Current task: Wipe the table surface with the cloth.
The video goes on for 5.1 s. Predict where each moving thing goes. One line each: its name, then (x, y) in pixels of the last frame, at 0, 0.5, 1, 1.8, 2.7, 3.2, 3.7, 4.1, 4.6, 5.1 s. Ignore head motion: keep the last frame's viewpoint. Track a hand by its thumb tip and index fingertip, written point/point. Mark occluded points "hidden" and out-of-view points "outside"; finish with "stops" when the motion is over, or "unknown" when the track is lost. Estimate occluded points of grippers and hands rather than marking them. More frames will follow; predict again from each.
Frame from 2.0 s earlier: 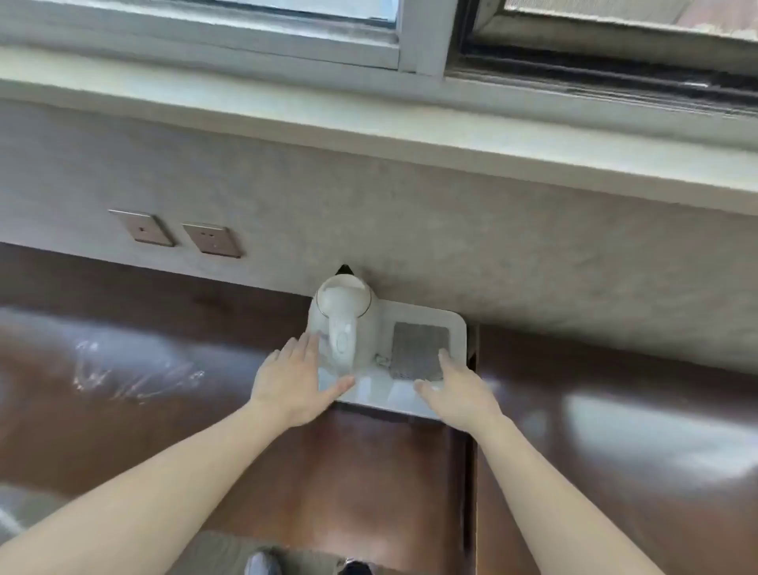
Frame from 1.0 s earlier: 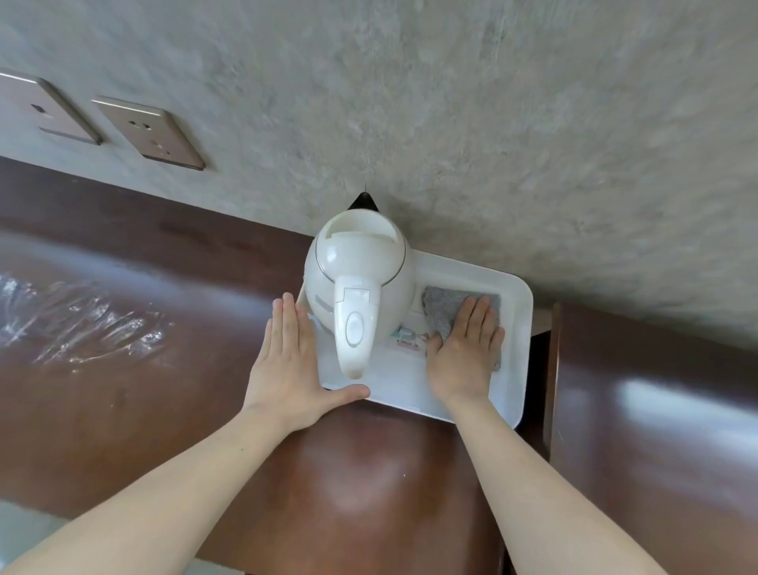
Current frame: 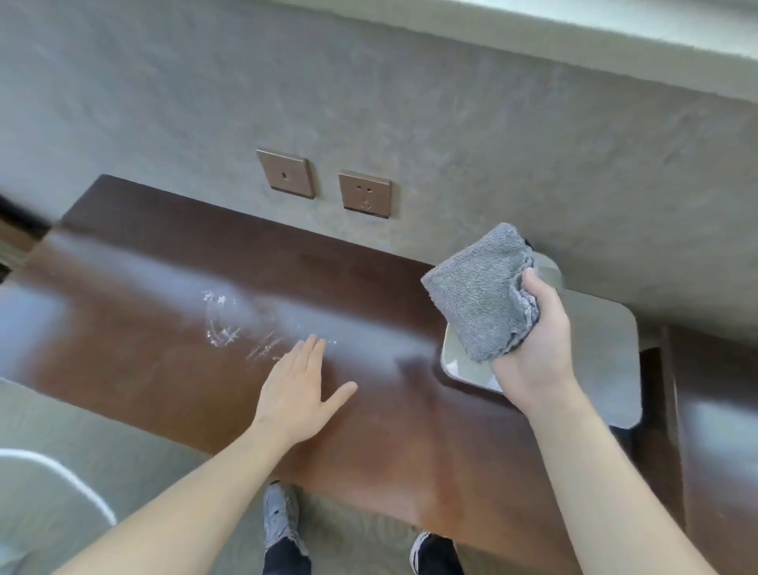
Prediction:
gray cleaning cloth: (483, 292) (350, 355) (368, 334) (370, 294) (295, 360) (324, 273) (284, 337) (317, 265) (274, 289) (258, 382)
left hand: (352, 380)/(318, 334) (213, 360)/(182, 312) (221, 354)/(183, 309) stops
right hand: (521, 273)/(494, 255) (385, 343)/(368, 326) (388, 341)/(371, 330) (364, 292)/(381, 277) (270, 365)/(315, 340) (300, 273)/(330, 253) (284, 341)/(287, 319) (304, 263)/(315, 250) (261, 293)/(259, 276) (245, 397)/(246, 367)

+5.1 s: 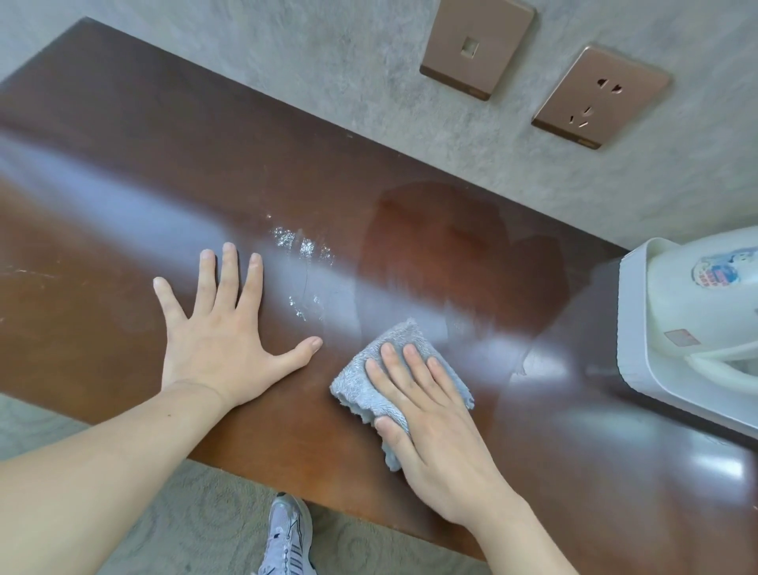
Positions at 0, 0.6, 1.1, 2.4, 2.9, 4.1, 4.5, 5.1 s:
gray cleaning cloth: (399, 385) (393, 203) (394, 395) (394, 348) (397, 209) (319, 350) (356, 190) (328, 322)
left hand: (317, 333)/(250, 260) (316, 332)/(250, 263) (317, 333)/(250, 259) (290, 324)/(242, 243) (264, 269)/(239, 191) stops
right hand: (381, 410)/(370, 359) (377, 196)/(384, 171) (363, 414)/(387, 354) (358, 352)/(408, 307) (392, 200)/(404, 179) (291, 356)/(323, 301) (326, 189)/(355, 158) (304, 329)/(312, 291)

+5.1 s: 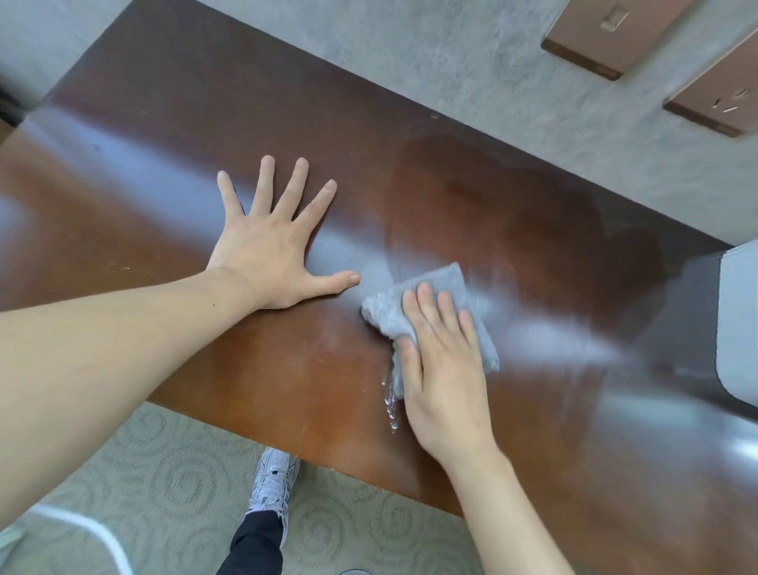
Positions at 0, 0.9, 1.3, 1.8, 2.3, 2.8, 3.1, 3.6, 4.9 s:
gray cleaning cloth: (430, 325) (467, 322) (404, 410) (440, 184) (423, 346) (436, 236) (415, 156) (421, 392) (641, 324)
left hand: (358, 270)/(328, 177) (350, 262)/(316, 173) (364, 279)/(317, 205) (368, 281)/(326, 211) (367, 284)/(324, 212) (365, 283)/(323, 215) (365, 284)/(323, 215) (364, 286)/(324, 217) (575, 348)/(569, 275)
right hand: (408, 333)/(409, 291) (478, 313)/(442, 315) (369, 413)/(411, 360) (411, 177)/(448, 145) (390, 348)/(428, 307) (406, 232)/(441, 197) (391, 162)/(403, 124) (386, 400)/(418, 354) (625, 316)/(660, 300)

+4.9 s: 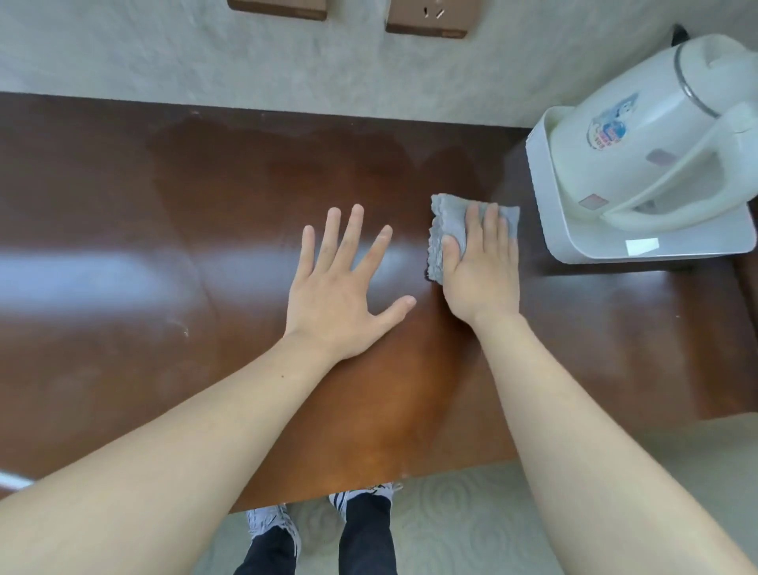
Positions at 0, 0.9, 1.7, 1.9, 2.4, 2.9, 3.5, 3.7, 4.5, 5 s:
gray cleaning cloth: (471, 237) (496, 256) (394, 394) (375, 372) (203, 235) (261, 397) (294, 438) (268, 355) (471, 374) (331, 229)
left hand: (409, 292)/(384, 225) (418, 291)/(382, 228) (377, 268)/(369, 228) (298, 333)/(284, 269) (211, 375)/(106, 305) (180, 359)/(101, 303) (193, 363)/(99, 304) stops
right hand: (454, 237)/(481, 208) (474, 262)/(502, 229) (371, 415)/(389, 358) (352, 394)/(368, 336) (177, 262)/(181, 205) (254, 426)/(242, 369) (263, 481)/(288, 411) (230, 379)/(253, 321) (439, 390)/(485, 358) (304, 247)/(332, 206)

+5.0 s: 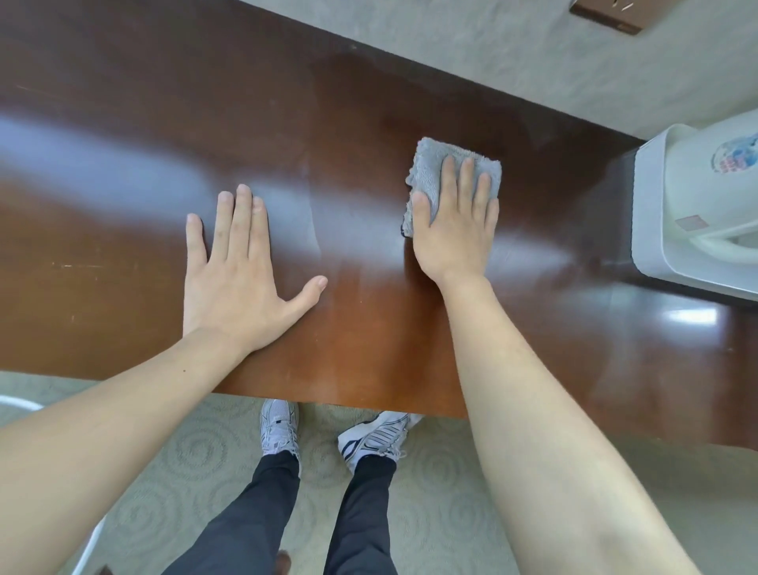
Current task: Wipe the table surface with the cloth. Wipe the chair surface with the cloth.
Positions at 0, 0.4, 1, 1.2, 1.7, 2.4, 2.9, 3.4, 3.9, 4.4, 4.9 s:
gray cleaning cloth: (451, 186) (386, 317) (370, 298) (364, 321) (147, 554) hidden hidden hidden hidden hidden outside
left hand: (318, 271)/(248, 198) (319, 271)/(250, 199) (314, 295)/(286, 231) (288, 310)/(302, 266) unknown
right hand: (425, 197)/(455, 166) (350, 338)/(378, 292) (356, 326)/(355, 283) (390, 314)/(367, 311) unknown

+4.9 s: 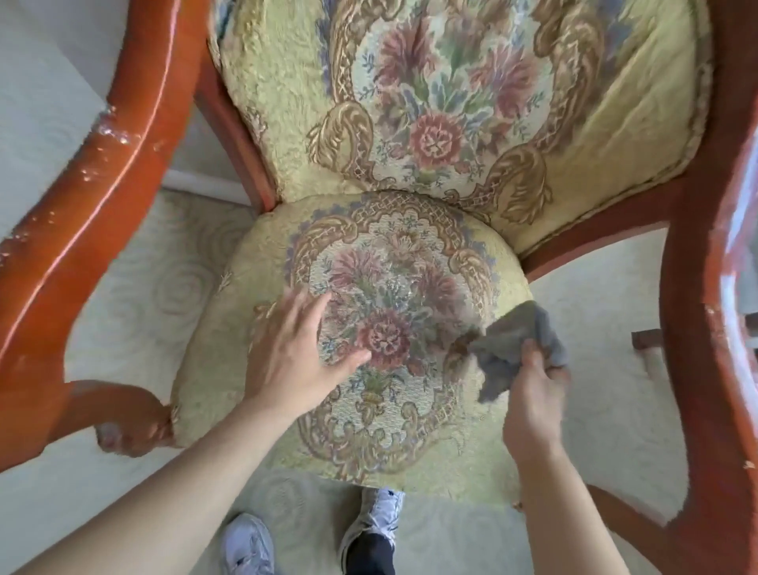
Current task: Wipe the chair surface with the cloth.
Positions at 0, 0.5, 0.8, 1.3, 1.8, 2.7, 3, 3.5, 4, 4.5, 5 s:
gray cleaning cloth: (516, 345) (487, 310) (418, 282) (441, 239) (364, 277) (458, 295) (398, 331) (454, 285) (357, 332) (422, 273) (423, 341)
left hand: (371, 348)/(328, 288) (370, 338)/(321, 281) (371, 338)/(321, 282) (344, 348)/(280, 293) (346, 355)/(286, 297) (344, 355)/(285, 295) (344, 356)/(285, 295) (343, 356)/(284, 295) (345, 364)/(287, 296) (342, 355)/(285, 296) (340, 356)/(285, 297)
right hand: (532, 339)/(512, 334) (452, 304)/(469, 282) (383, 289)/(392, 260) (467, 226)/(446, 229) (343, 311)/(332, 277) (422, 298)/(432, 268) (375, 359)/(365, 328) (433, 272)/(437, 258) (347, 361)/(329, 347) (399, 264)/(392, 263) (444, 337)/(420, 351)

